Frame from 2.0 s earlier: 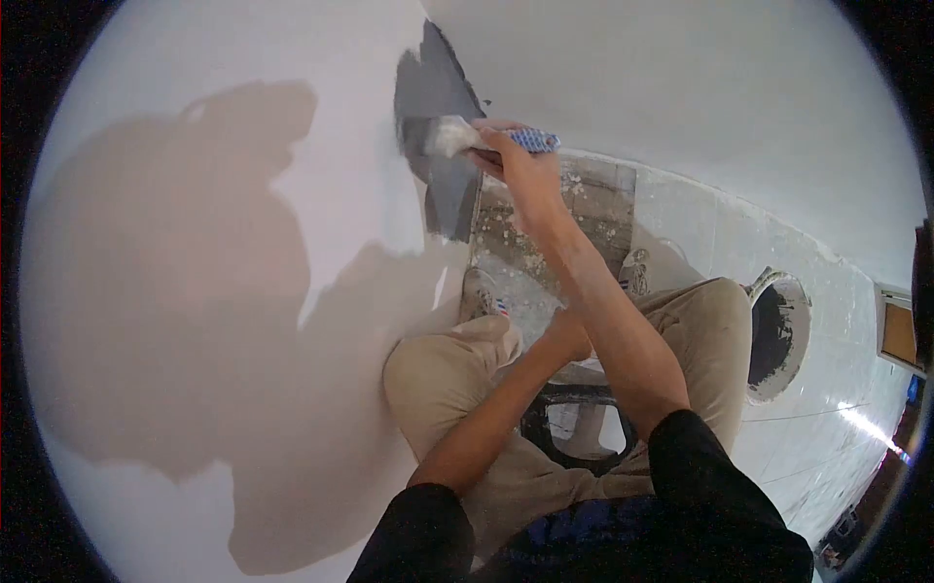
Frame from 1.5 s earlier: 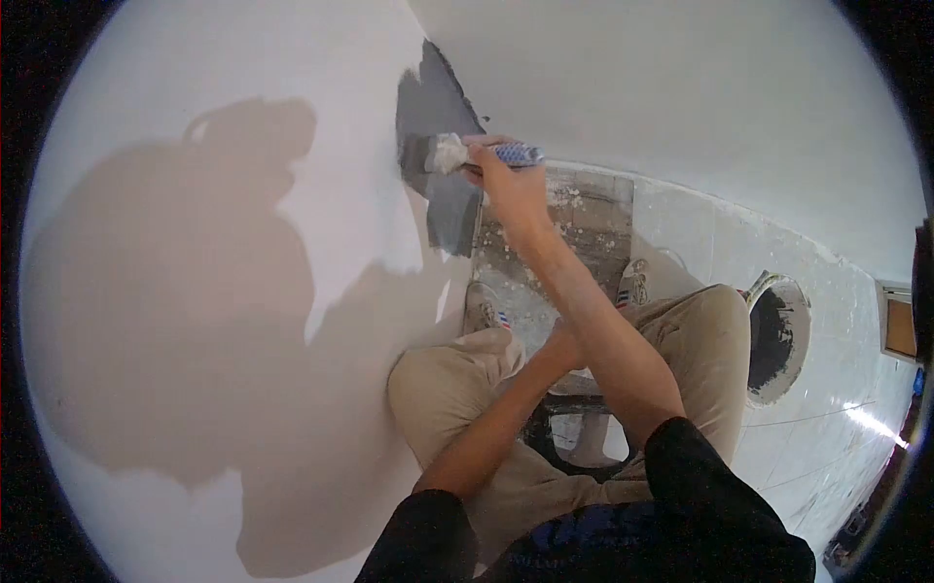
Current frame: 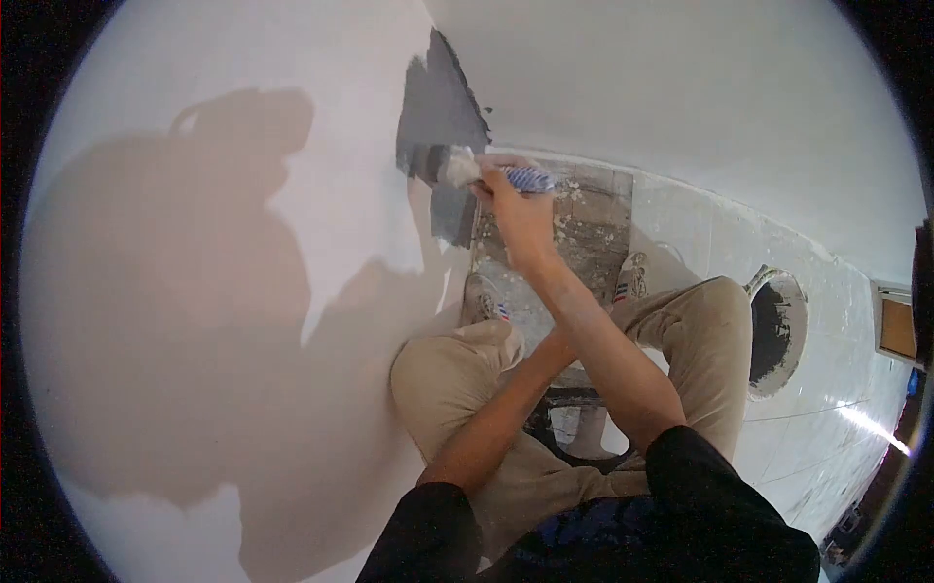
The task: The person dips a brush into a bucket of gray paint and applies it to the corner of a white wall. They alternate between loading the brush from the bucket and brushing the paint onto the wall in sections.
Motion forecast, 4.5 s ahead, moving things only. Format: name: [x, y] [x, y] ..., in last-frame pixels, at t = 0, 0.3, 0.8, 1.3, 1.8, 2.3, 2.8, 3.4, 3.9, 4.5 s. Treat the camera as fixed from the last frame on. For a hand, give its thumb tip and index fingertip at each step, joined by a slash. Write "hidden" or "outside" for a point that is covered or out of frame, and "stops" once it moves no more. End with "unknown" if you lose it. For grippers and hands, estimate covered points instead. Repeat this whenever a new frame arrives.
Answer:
paintbrush with blue-and-white patterned handle: [473, 169] [458, 157] [481, 184] [454, 184] [443, 184] [438, 167] [432, 164] [469, 99] [459, 80] [452, 62]
right hand: [481, 168]/[473, 163] [470, 161]/[463, 157] [483, 179]/[482, 178] [464, 176]/[463, 175] [456, 181]/[453, 179] [447, 162]/[444, 160] [443, 156]/[438, 159] [477, 95]/[469, 94] [461, 77]/[454, 77] [467, 49]/[465, 51]

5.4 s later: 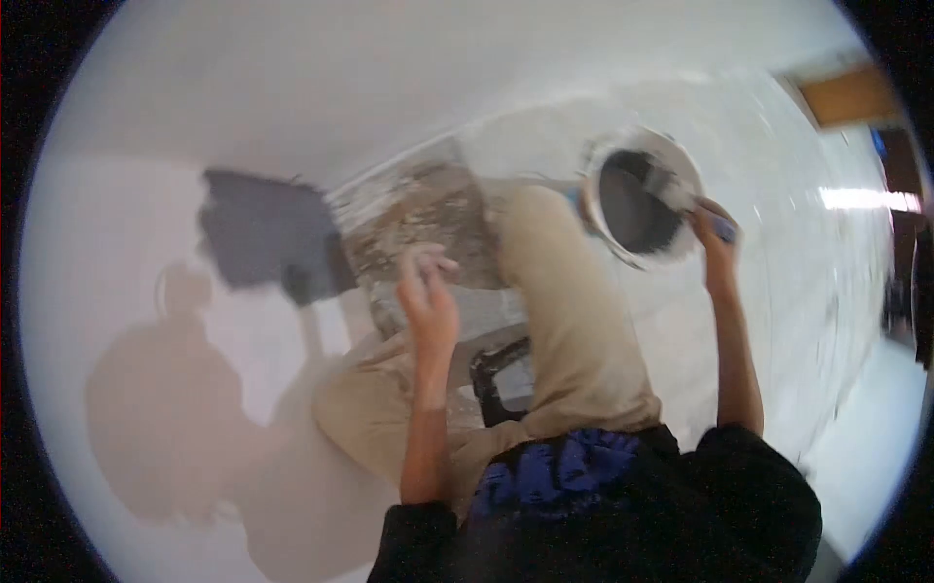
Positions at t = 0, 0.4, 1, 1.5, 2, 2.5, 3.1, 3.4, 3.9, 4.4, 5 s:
paintbrush with blue-and-white patterned handle: [683, 200] [632, 199] [658, 200] [684, 206] [706, 217] [711, 143] [299, 274] [288, 272] [282, 275] [255, 282] [244, 280]
left hand: [439, 257]/[440, 253] [669, 245]/[623, 218] [652, 229]/[610, 226] [648, 229]/[610, 224] [665, 256]/[652, 219] [438, 313]/[427, 288] [483, 311]/[470, 289] [487, 299]/[476, 279] [504, 312]/[495, 290] [495, 311]/[487, 288] [491, 321]/[485, 296]
right hand: [694, 211]/[689, 201] [640, 222]/[627, 212] [663, 206]/[657, 199] [701, 212]/[693, 204] [717, 224]/[707, 214] [740, 177]/[727, 157] [305, 266]/[301, 264] [290, 270]/[287, 269] [285, 268]/[285, 267] [256, 275]/[254, 273] [250, 276]/[247, 273]

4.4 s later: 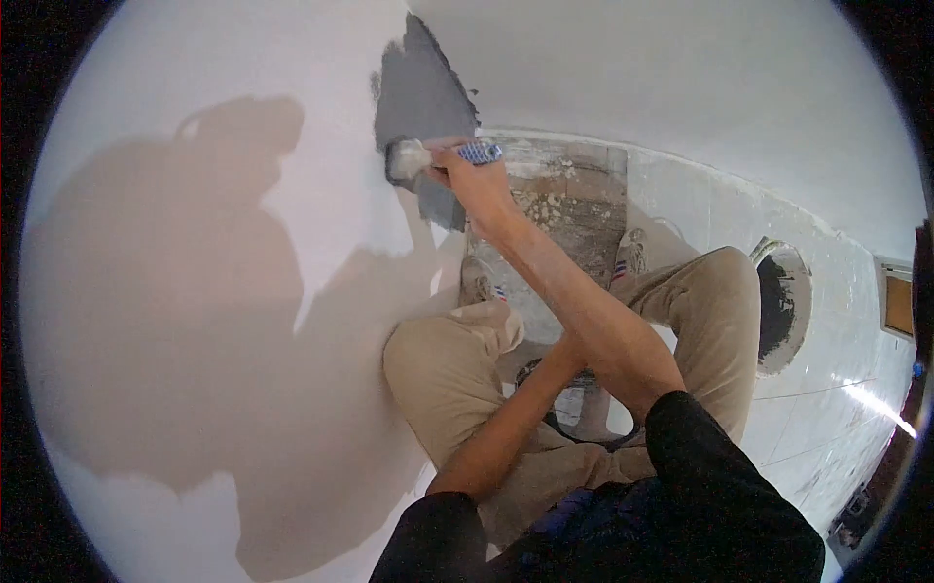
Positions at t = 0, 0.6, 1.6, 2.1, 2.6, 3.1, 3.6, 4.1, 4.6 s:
paintbrush with blue-and-white patterned handle: [429, 157] [433, 144] [432, 173] [452, 160] [452, 153] [472, 159] [468, 168] [489, 171] [487, 202]
left hand: [617, 336]/[618, 310] [606, 342]/[609, 316] [628, 345]/[616, 313] [610, 351]/[609, 324] [612, 352]/[613, 324] [609, 352]/[612, 323] [604, 356]/[610, 326] [613, 344]/[616, 323] [615, 343]/[617, 325]
right hand: [440, 150]/[434, 147] [449, 145]/[441, 140] [438, 166]/[432, 163] [457, 156]/[456, 156] [475, 144]/[471, 143] [472, 158]/[470, 156] [480, 163]/[475, 160] [496, 176]/[494, 176] [494, 190]/[492, 195]

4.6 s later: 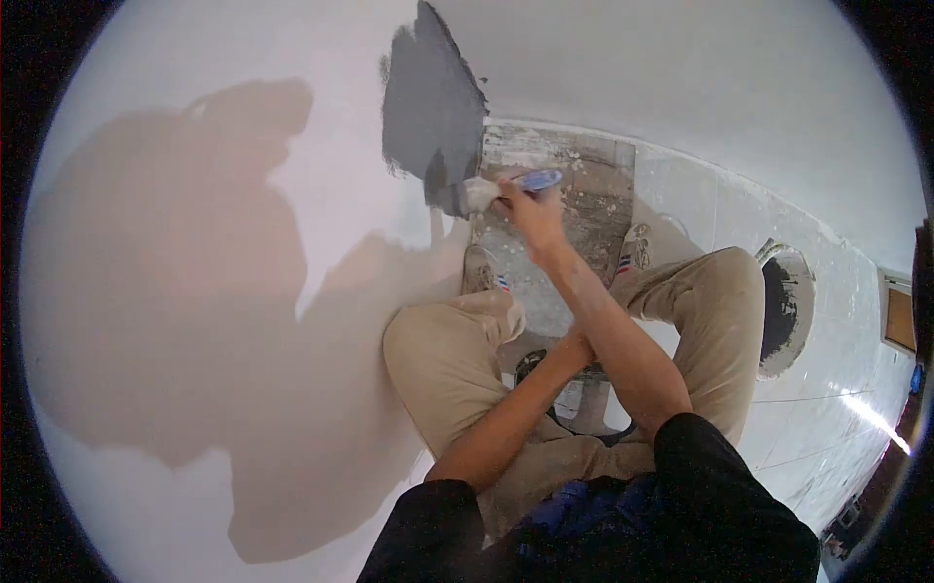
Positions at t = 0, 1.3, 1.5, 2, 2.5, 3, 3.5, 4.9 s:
paintbrush with blue-and-white patterned handle: [493, 189] [465, 184] [434, 193] [473, 206] [465, 205] [459, 195] [469, 186] [425, 176]
left hand: [617, 338]/[619, 319] [631, 340]/[619, 316] [628, 335]/[615, 313] [580, 365]/[579, 342] [586, 365]/[586, 343] [590, 354]/[596, 325] [600, 347]/[602, 316] [599, 332]/[601, 302]
right hand: [501, 178]/[499, 182] [465, 183]/[465, 182] [446, 188]/[443, 187] [475, 197]/[470, 197] [460, 204]/[458, 200] [463, 188]/[463, 185] [463, 179]/[480, 175] [432, 163]/[432, 160]

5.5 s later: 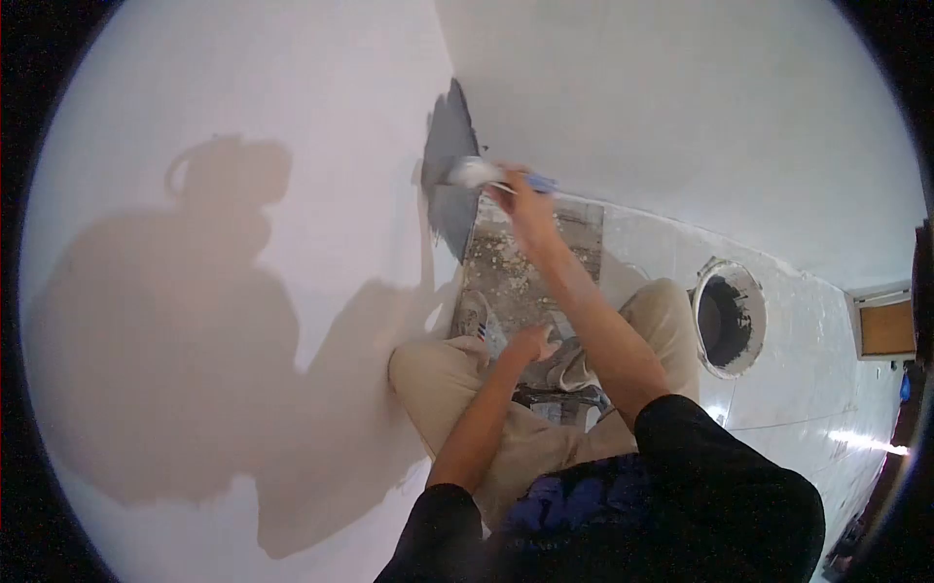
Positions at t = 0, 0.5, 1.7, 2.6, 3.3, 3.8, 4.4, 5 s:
paintbrush with blue-and-white patterned handle: [487, 175] [762, 322] [751, 315] [741, 334] [772, 310] [544, 197] [477, 225] [463, 211]
left hand: [558, 345]/[547, 326] [565, 355]/[555, 336] [559, 370]/[548, 359] [558, 366]/[544, 350] [571, 360]/[557, 342] [579, 356]/[569, 335] [588, 357]/[578, 335] [588, 355]/[580, 337]
right hand: [508, 175]/[501, 169] [769, 330]/[764, 322] [758, 322]/[754, 317] [751, 335]/[746, 333] [775, 328]/[775, 315] [568, 201]/[555, 196] [484, 222]/[482, 221] [472, 204]/[468, 202]

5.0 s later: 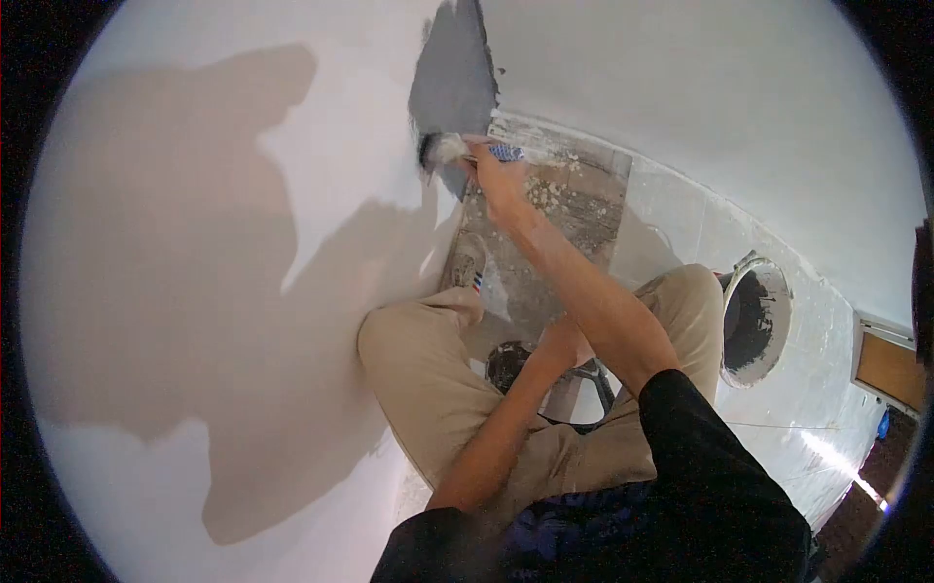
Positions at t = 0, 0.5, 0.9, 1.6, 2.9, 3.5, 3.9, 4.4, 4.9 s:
paintbrush with blue-and-white patterned handle: [463, 149] [450, 131] [450, 130] [482, 154] [439, 144] [458, 175] [452, 176] [447, 171] [451, 165]
right hand: [475, 140]/[470, 138] [465, 123]/[459, 120] [466, 124]/[459, 121] [491, 152]/[487, 149] [454, 141]/[448, 135] [466, 170]/[461, 168] [460, 169]/[458, 167] [458, 162]/[452, 159] [459, 157]/[451, 155]

